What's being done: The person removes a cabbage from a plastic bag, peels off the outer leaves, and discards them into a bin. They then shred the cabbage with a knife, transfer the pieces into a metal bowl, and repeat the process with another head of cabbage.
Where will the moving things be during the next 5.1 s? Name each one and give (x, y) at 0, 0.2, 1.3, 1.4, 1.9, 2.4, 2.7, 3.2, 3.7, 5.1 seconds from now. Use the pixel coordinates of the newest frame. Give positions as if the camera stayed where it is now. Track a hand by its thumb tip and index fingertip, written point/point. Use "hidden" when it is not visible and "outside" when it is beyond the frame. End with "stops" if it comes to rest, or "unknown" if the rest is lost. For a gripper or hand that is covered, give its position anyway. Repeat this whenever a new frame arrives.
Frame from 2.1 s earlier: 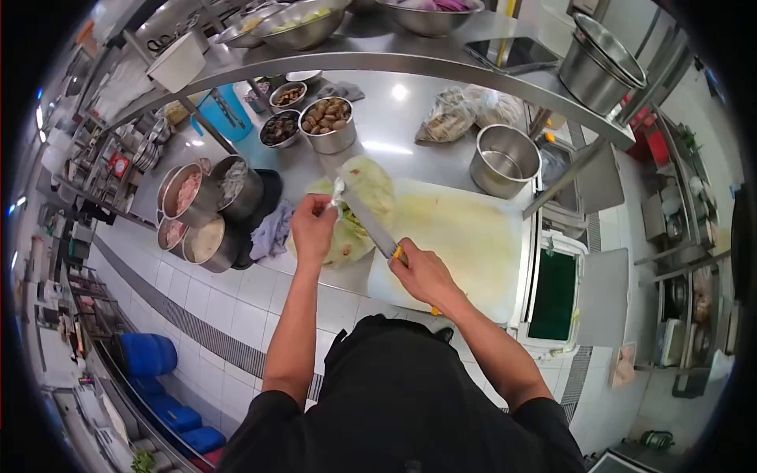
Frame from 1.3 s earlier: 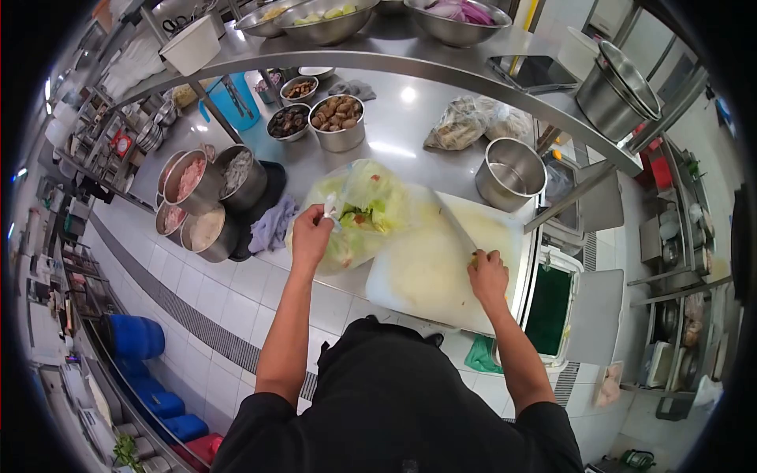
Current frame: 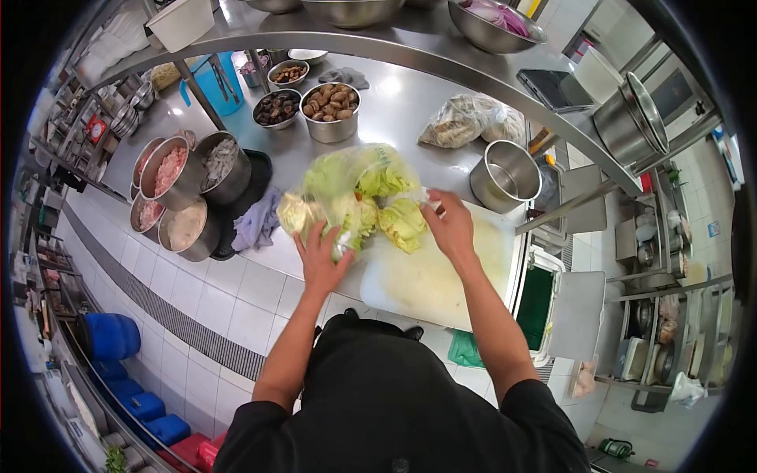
yellow-handled knife: (439, 213) (439, 213) (439, 213) (439, 213) (439, 213) (439, 213) (439, 213) (439, 213) (478, 251) (468, 276)
head of cabbage: (402, 223) (402, 222) (472, 243) (487, 260) (521, 297) (578, 321) (589, 335) (571, 318) (474, 283) (476, 272)
left hand: (347, 251)/(334, 230) (324, 242)/(319, 235) (404, 240)/(405, 227) (420, 235)/(423, 220) (459, 263)/(462, 234) (559, 255)/(565, 251) (577, 304)/(583, 281) (530, 323)/(555, 301) (445, 294)/(458, 264) (455, 268)/(460, 254)
right hand: (423, 208)/(429, 193) (413, 233)/(415, 228) (483, 240)/(473, 224) (502, 255)/(490, 238) (527, 298)/(521, 281) (574, 323)/(556, 301) (580, 341)/(572, 321) (569, 313)/(563, 312) (476, 287)/(483, 266) (462, 305)/(468, 304)

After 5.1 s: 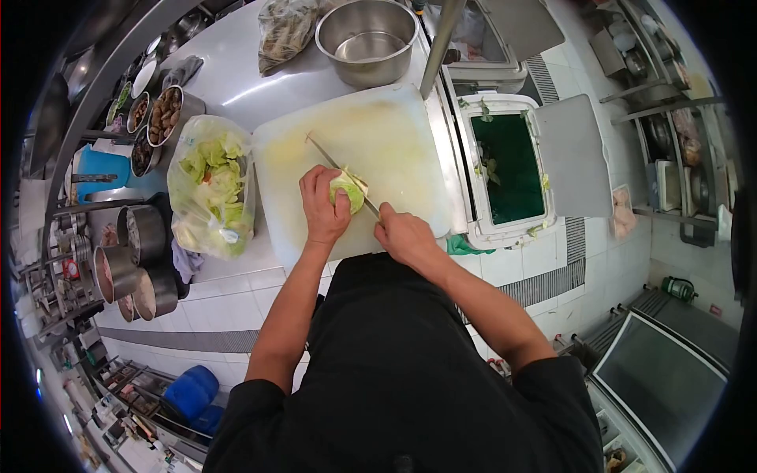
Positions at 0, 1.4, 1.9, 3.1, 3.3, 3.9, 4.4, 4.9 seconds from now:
yellow-handled knife: (358, 192) (423, 195) (420, 190) (394, 160) (394, 160) (380, 149) (411, 177) (426, 214)
head of cabbage: (345, 193) (365, 200) (372, 196) hidden hidden (370, 211) (366, 207) (376, 199)
left hand: (341, 189)/(337, 171) (376, 214)/(356, 176) (354, 176)/(356, 167) (368, 189)/(359, 183) (367, 183)/(359, 178) (374, 181)/(367, 179) (357, 198)/(359, 188) (366, 189)/(372, 176)
right hand: (378, 224)/(389, 218) (443, 241)/(452, 230) (434, 227)/(444, 221) (323, 220)/(316, 210) (320, 205)/(314, 197) (386, 186)/(388, 164) (425, 213)/(427, 190) (458, 264)/(467, 254)

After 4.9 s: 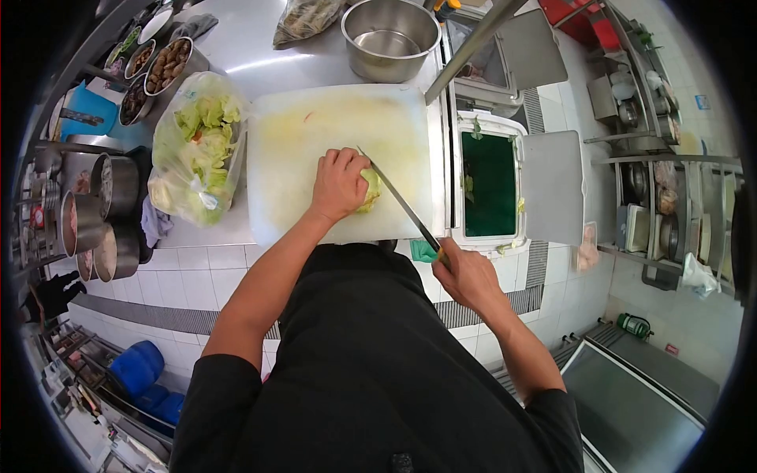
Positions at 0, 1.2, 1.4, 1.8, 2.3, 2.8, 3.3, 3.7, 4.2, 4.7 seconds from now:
yellow-handled knife: (409, 213) (385, 188) (373, 173) (382, 186) (390, 199) (396, 206) (380, 188) (364, 173) (364, 178) (387, 201)
head of cabbage: (365, 189) (366, 184) (369, 180) (369, 180) (370, 177) stops
left hand: (358, 178)/(366, 166) (356, 175)/(362, 165) (356, 176)/(362, 165) (355, 175)/(358, 165) (353, 175)/(356, 165) (353, 174)/(355, 165) (351, 175)/(353, 166) stops
right hand: (437, 263)/(447, 255) (407, 225)/(416, 219) (396, 205)/(403, 200) (404, 226)/(414, 219) (419, 246)/(428, 236) (426, 249)/(434, 241) (410, 231)/(421, 223) (386, 205)/(396, 199) (388, 215)/(397, 210) (416, 245)/(426, 236)

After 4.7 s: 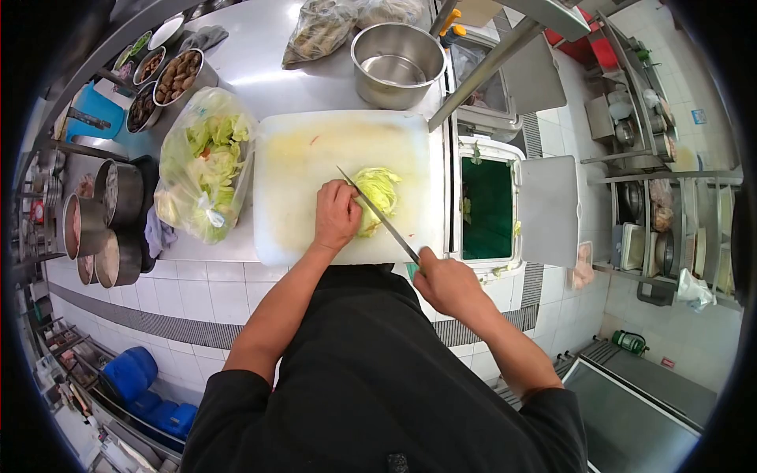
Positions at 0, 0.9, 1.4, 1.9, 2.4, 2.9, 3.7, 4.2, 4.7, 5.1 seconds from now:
yellow-handled knife: (389, 226) (367, 202) (362, 201) (362, 206) (374, 224) (379, 229) (356, 204) (356, 208) (362, 216) (378, 237)
left hand: (352, 202)/(354, 193) (349, 206)/(351, 198) (350, 204)/(351, 196) (345, 204)/(346, 196) (346, 206)/(347, 198) (346, 206)/(346, 200) stops
right hand: (417, 271)/(426, 262) (390, 238)/(399, 230) (384, 235)/(392, 228) (382, 242)/(391, 236) (401, 264)/(410, 256) (407, 277)/(416, 268) (378, 236)/(386, 230) (382, 241)/(390, 236) (385, 250)/(392, 244) (407, 280)/(418, 273)

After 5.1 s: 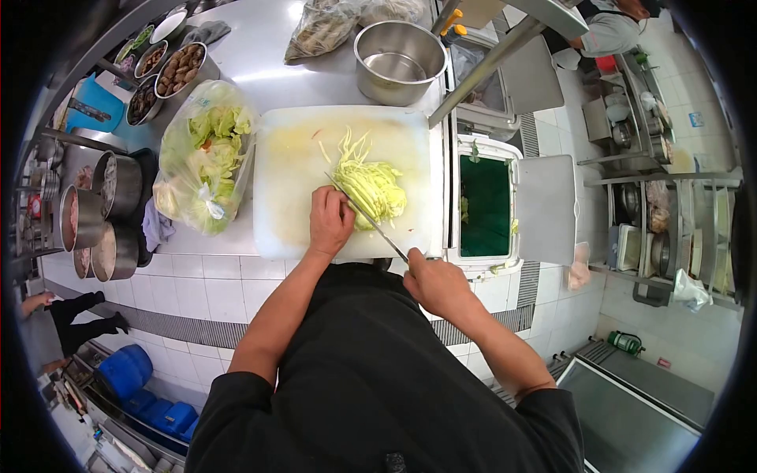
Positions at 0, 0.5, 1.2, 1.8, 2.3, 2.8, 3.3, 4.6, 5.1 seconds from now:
yellow-handled knife: (378, 229) (375, 228) (367, 222) (364, 222) (370, 231) (376, 235) (365, 225) (420, 202) (431, 224)
left hand: (344, 204)/(343, 197) (342, 208)/(342, 200) (342, 210)/(341, 202) (345, 216)/(343, 206) (345, 217)/(343, 209) (346, 217)/(343, 209) (345, 217)/(342, 210) (335, 197)/(374, 172) (371, 210)/(396, 185)
right hand: (408, 273)/(418, 266) (406, 271)/(415, 263) (399, 267)/(407, 259) (396, 262)/(404, 256) (399, 272)/(409, 264) (407, 279)/(415, 268) (395, 265)/(403, 255) (429, 254)/(438, 247) (431, 266)/(438, 266)

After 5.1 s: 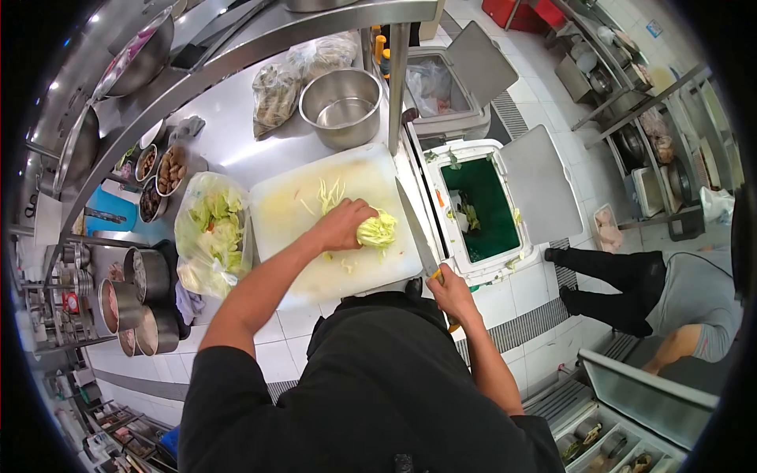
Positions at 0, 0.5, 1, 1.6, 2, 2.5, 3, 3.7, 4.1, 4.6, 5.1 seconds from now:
yellow-handled knife: (419, 241) (417, 227) (419, 232) (407, 212) (395, 230) (408, 225) (409, 223) (403, 222) (380, 233) stops
head of cabbage: (375, 229) (343, 106) stops
small bunch of cabbage shreds: (331, 199) (331, 199) (331, 199) (359, 226) (321, 261) (324, 259) (364, 224) hidden hidden hidden hidden
left hand: (359, 245)/(374, 217) (343, 129)/(330, 91) (342, 94)/(320, 68) (350, 229)/(340, 205) (338, 238)/(320, 213) (373, 267)/(352, 220) (365, 215)/(359, 212) (330, 190)/(309, 171) (250, 250)/(245, 242) (228, 235)/(209, 220) (230, 244)/(200, 215)
right hand: (430, 280)/(439, 278) (430, 264)/(439, 259) (430, 267)/(439, 263) (419, 248)/(426, 237) (402, 263)/(409, 248) (414, 260)/(424, 254) (417, 258)/(426, 255) (422, 264)/(429, 254) (399, 270)/(409, 257) (394, 275)/(404, 258) (391, 277)/(404, 264)

